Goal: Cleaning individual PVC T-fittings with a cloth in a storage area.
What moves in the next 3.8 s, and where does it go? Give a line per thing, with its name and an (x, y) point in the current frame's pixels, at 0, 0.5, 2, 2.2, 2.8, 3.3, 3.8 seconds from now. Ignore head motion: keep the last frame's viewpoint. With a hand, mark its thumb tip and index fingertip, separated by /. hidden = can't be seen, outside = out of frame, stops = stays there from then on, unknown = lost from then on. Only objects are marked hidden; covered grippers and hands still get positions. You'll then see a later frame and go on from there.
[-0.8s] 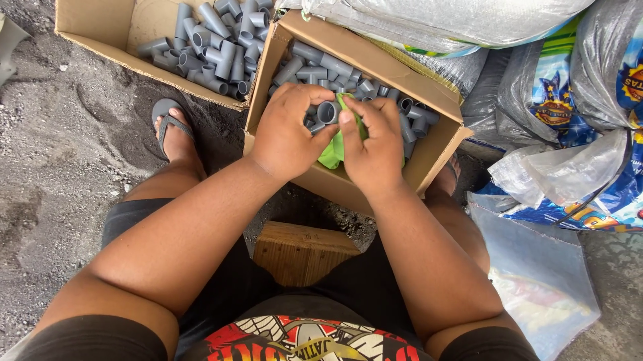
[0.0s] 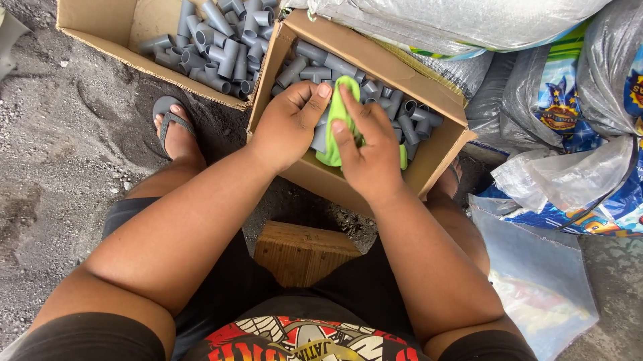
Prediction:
gray PVC T-fitting: (323, 120) (317, 106) (331, 118) (334, 91) (314, 101) (290, 86) (304, 86)
lime green cloth: (340, 126) (321, 134) (347, 123) (340, 125) (329, 131) (309, 140) (317, 146)
left hand: (321, 82)/(331, 103) (297, 71)/(311, 98) (331, 113)/(342, 84) (314, 102)/(321, 69) (318, 108)/(314, 75) (297, 91)/(292, 66) (297, 83)/(314, 77)
right hand: (339, 127)/(343, 93) (326, 137)/(322, 100) (344, 125)/(349, 94) (339, 132)/(342, 98) (322, 128)/(333, 86) (304, 151)/(304, 97) (313, 144)/(315, 111)

